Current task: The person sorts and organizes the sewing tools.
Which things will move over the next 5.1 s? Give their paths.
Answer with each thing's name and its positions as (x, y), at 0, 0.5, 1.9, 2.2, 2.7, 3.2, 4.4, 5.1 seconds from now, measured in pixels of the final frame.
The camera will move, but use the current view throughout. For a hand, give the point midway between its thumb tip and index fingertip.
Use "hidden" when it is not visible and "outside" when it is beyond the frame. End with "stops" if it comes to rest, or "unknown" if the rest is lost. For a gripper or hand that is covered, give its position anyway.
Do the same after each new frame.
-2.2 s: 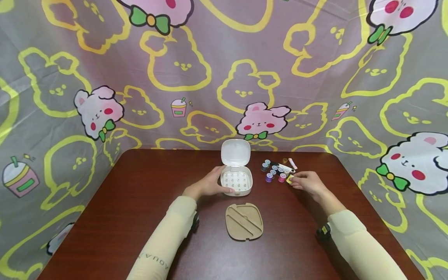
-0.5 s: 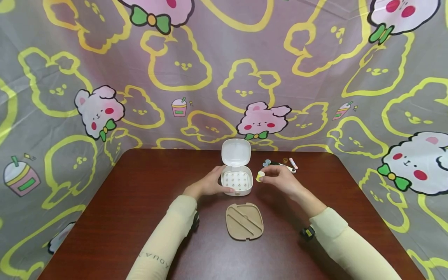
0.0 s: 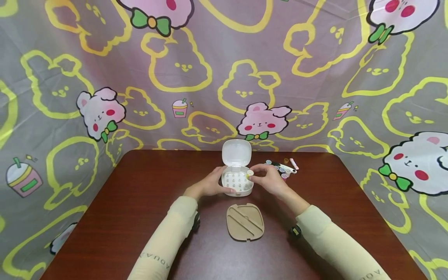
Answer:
yellow thread spool: (249, 174) (241, 173) (231, 171) (230, 171) (230, 172) stops
right hand: (248, 175) (240, 174) (230, 171) stops

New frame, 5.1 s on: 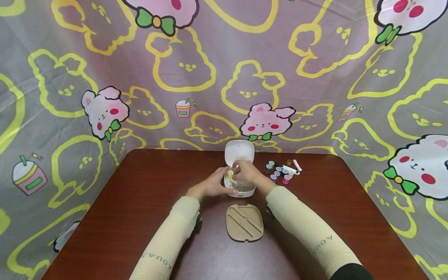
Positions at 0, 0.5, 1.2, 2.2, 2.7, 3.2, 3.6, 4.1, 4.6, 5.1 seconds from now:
right hand: (233, 174) (238, 176) (246, 177) (273, 171) (284, 172) (291, 173) (293, 175) (290, 180) (286, 181) (284, 180)

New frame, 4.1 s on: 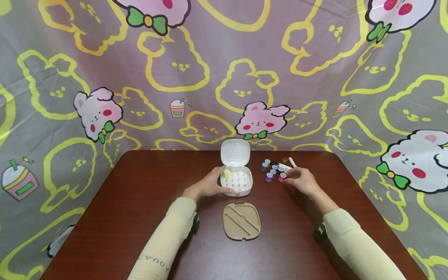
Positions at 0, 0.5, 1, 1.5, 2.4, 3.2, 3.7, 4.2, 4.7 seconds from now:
pink thread spool: (282, 177) (282, 177) (281, 178) (279, 178) (274, 178) (266, 174) (259, 169) (254, 165) (248, 164)
right hand: (286, 178) (282, 179) (280, 178) (278, 179) (273, 177) (265, 173) (257, 170) (252, 165) (247, 164)

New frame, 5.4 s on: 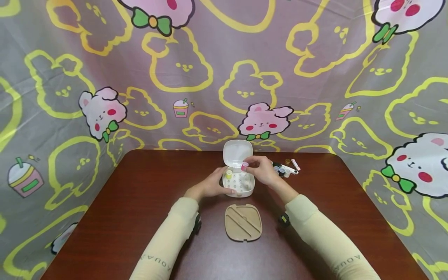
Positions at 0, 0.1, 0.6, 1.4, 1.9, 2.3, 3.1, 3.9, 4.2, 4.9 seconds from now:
pink thread spool: (244, 166) (243, 167) (240, 168) (237, 171) (235, 172) stops
right hand: (243, 166) (242, 167) (238, 168) (235, 171) stops

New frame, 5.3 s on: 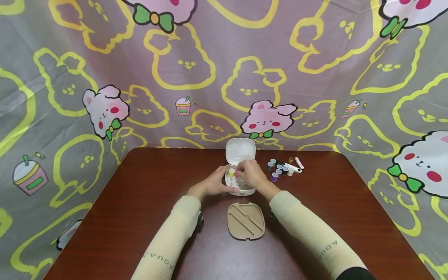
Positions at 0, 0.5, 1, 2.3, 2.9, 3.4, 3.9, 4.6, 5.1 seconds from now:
right hand: (236, 172) (236, 172) (235, 172) (241, 174) (245, 174) (250, 175) (253, 173) (262, 172) (268, 171)

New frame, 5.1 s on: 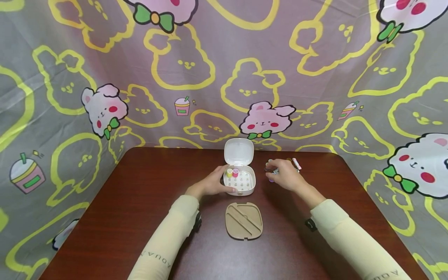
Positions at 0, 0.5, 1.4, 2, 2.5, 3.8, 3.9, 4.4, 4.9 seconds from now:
right hand: (266, 171) (271, 171) (280, 171) (285, 169) (288, 169) (291, 169) (290, 168) stops

